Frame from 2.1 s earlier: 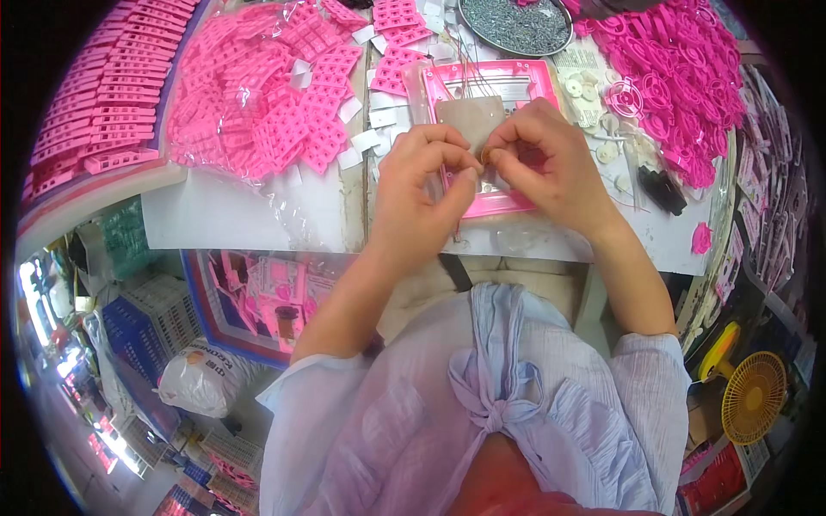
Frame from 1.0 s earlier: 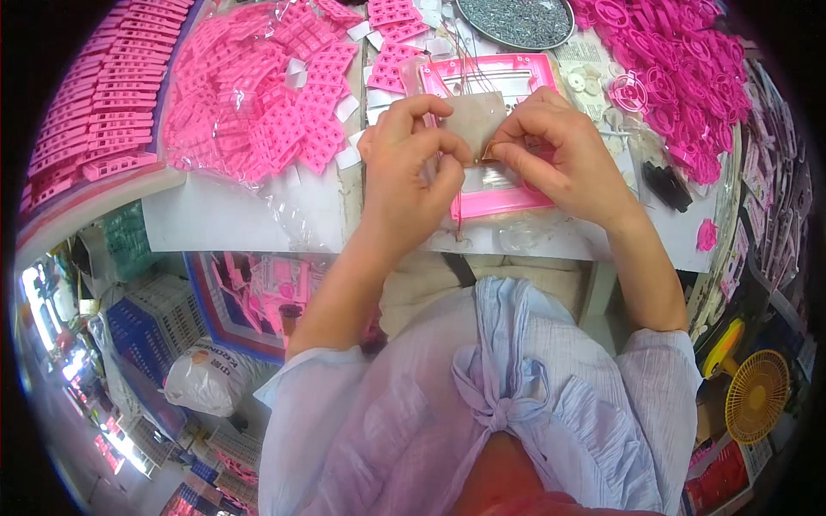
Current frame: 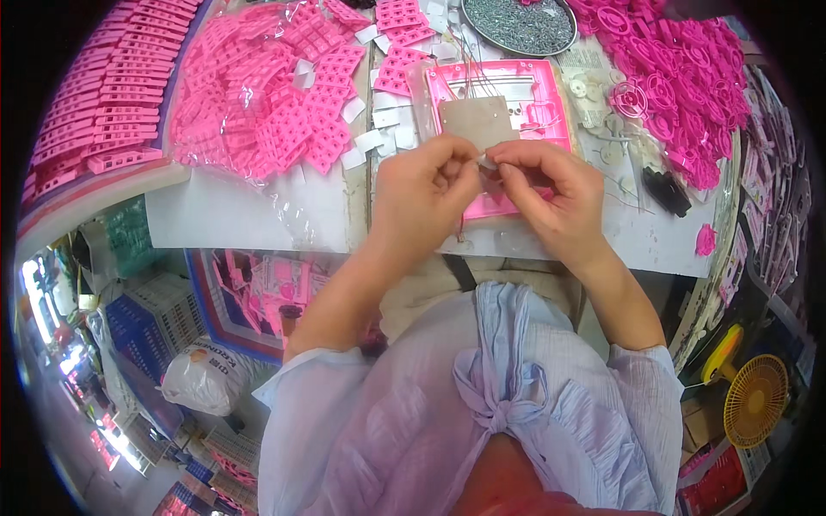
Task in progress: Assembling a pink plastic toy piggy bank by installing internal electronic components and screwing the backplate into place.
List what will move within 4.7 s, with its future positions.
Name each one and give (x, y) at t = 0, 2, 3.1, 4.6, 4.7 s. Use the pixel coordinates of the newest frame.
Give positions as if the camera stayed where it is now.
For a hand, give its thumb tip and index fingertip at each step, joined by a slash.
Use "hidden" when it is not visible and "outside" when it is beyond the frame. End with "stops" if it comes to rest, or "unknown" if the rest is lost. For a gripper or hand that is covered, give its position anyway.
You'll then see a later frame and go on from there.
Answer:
left hand: (470, 169)/(468, 162) (472, 185)/(467, 171) (449, 230)/(470, 219) (510, 205)/(523, 173) (514, 219)/(524, 197)
right hand: (502, 172)/(499, 160) (508, 211)/(496, 193) (499, 201)/(483, 178) (559, 207)/(558, 185) (558, 213)/(559, 197)

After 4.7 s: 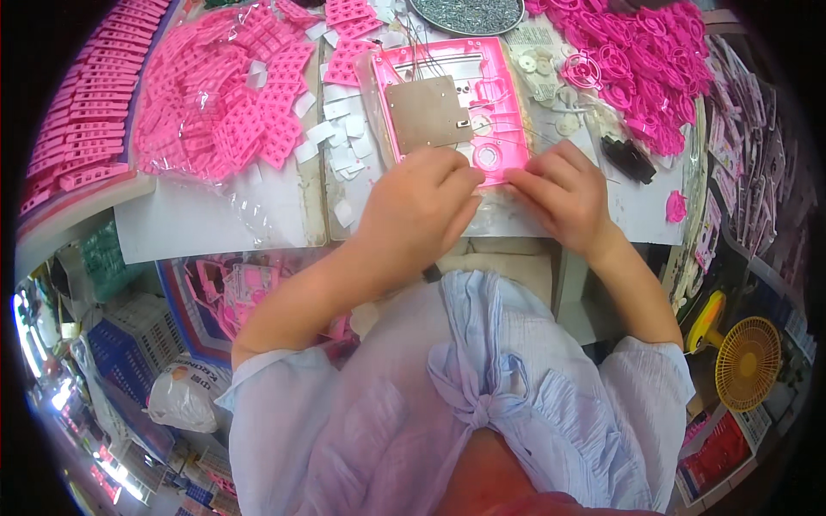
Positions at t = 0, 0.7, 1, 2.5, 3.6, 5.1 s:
left hand: (469, 195)/(477, 172) (467, 200)/(507, 180) (474, 209)/(510, 179) (426, 51)/(414, 44) (450, 78)/(446, 73) (458, 78)/(453, 72)
right hand: (515, 187)/(514, 170) (519, 184)/(514, 164) (534, 204)/(518, 170) (433, 117)/(419, 107) (486, 126)/(489, 118) (477, 88)/(477, 77)

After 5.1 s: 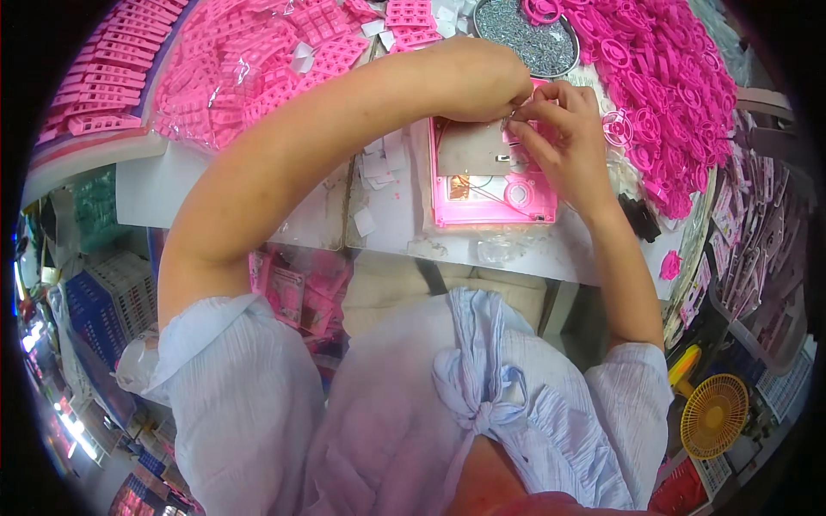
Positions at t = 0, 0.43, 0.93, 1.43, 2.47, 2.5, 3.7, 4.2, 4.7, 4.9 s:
black and gray plastic slot mechanism: hidden hidden hidden hidden hidden hidden hidden hidden (508, 143) (487, 139)
left hand: (503, 110)/(497, 103) (505, 107)/(499, 101) (501, 107)/(499, 103) (500, 101)/(494, 95) (448, 72)/(432, 57) (452, 73)/(441, 53) (474, 114)/(478, 106) (454, 113)/(453, 106) stops
right hand: (519, 125)/(522, 114) (530, 149)/(520, 132) (531, 150)/(518, 136) (517, 145)/(511, 117) (540, 132)/(535, 115) (534, 123)/(530, 104) (505, 61)/(492, 35) outside (514, 111)/(525, 108) (499, 154)/(511, 96)

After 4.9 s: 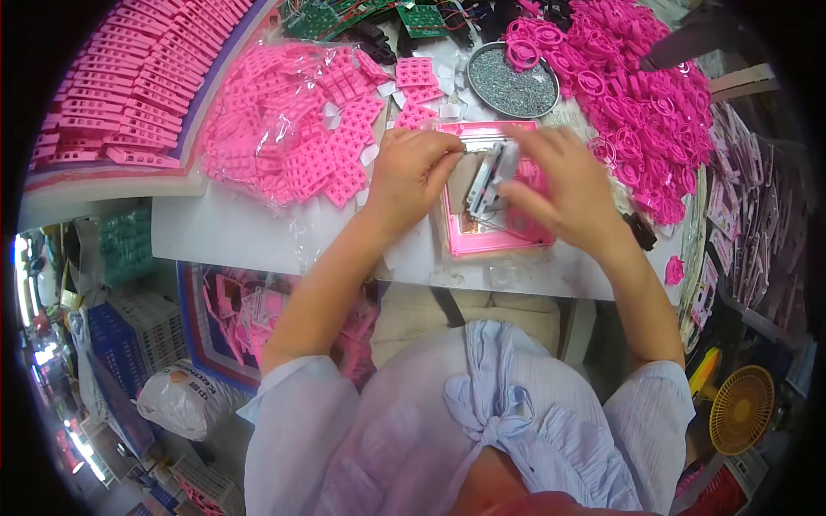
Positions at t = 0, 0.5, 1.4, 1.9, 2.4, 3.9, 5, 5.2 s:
dark gray electric screwdriver: (693, 44) (693, 44) (693, 44) (693, 44) (693, 44) (693, 44) (689, 205) (673, 204)
left hand: (456, 158)/(457, 150) (450, 159)/(453, 151) (466, 161)/(467, 153) (466, 171)/(470, 162) (471, 166)/(463, 162) (492, 78)/(487, 77) (487, 205)/(493, 194) (486, 203)/(491, 193)
right hand: (498, 189)/(504, 139) (510, 194)/(500, 147) (503, 197)/(492, 151) (506, 199)/(491, 167) (507, 200)/(493, 165) (766, 123)/(756, 80) (627, 230)/(612, 147) (598, 221)/(579, 149)

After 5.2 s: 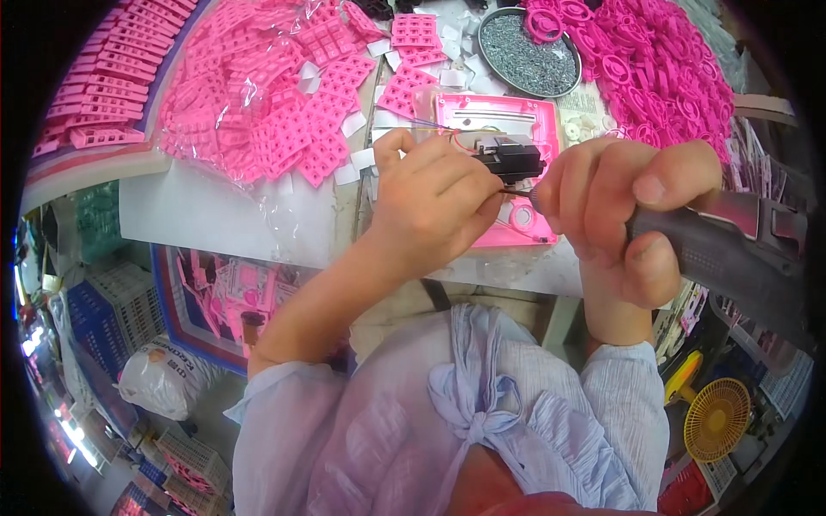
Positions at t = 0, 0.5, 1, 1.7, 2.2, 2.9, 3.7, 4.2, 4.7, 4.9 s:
pink toy panel with circuit board: (494, 169) (494, 169) (494, 169) (494, 169) (494, 169) (494, 169) (494, 169) (494, 169) (509, 155) (274, 227)
black and gray plastic slot mechanism: (499, 163) (489, 167) (482, 172) (503, 117) (501, 116) (501, 114) (501, 114) (508, 114) (505, 95) (193, 194)
dark gray electric screwdriver: (712, 248) (691, 181) (665, 193) (738, 50) (728, 55) (711, 63) (740, 167) (669, 66) (650, 14) (760, 128)
left hand: (489, 193)/(498, 184) (480, 197)/(473, 151) (476, 206)/(471, 161) (476, 173)/(447, 110) (486, 174)/(477, 115) (527, 59)/(518, 55) (528, 161)/(528, 153) (508, 131)/(503, 111) (483, 118)/(490, 77) (210, 228)/(192, 197)
right hand: (653, 283)/(658, 190) (594, 165)/(585, 105) (494, 179)/(522, 128) (524, 109)/(526, 105) (531, 134)/(530, 106) (716, 45)/(680, 2) (693, 158)/(685, 90) (576, 50)/(582, 44) (638, 5)/outside (578, 52)/(572, 33)

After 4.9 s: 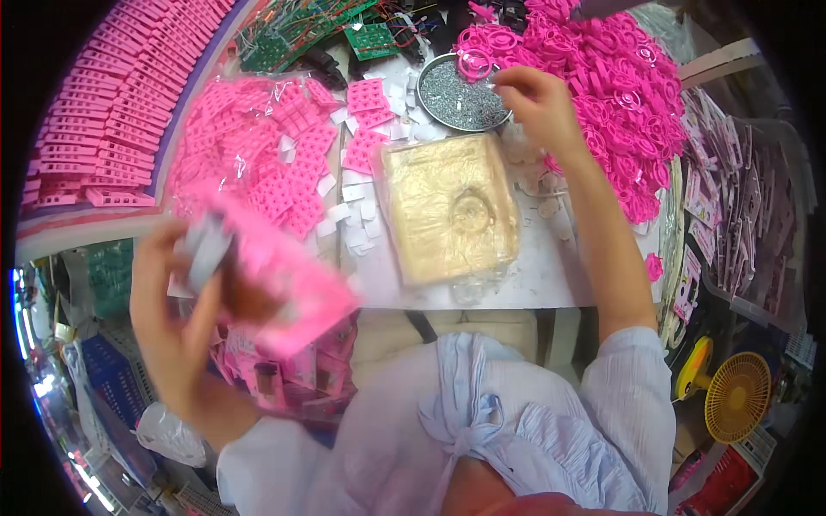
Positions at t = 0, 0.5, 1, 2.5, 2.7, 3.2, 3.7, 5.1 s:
magenta round plastic dial: (475, 63) (488, 58) (476, 201) (473, 215) stops
stack of pink keypad panels: hidden hidden hidden outside outside outside outside (115, 151)
left hand: (218, 274)/(204, 251) (349, 269)/(346, 236) (472, 219)/(456, 206) (149, 34)/(136, 26) outside outside outside (108, 150)/(116, 107)
right hand: (507, 80)/(500, 64) (475, 82)/(463, 37) (496, 197)/(497, 179) (569, 200)/(569, 192) (563, 166)/(558, 144) (540, 147)/(531, 110) (532, 144)/(526, 119) (208, 68)/(205, 75)

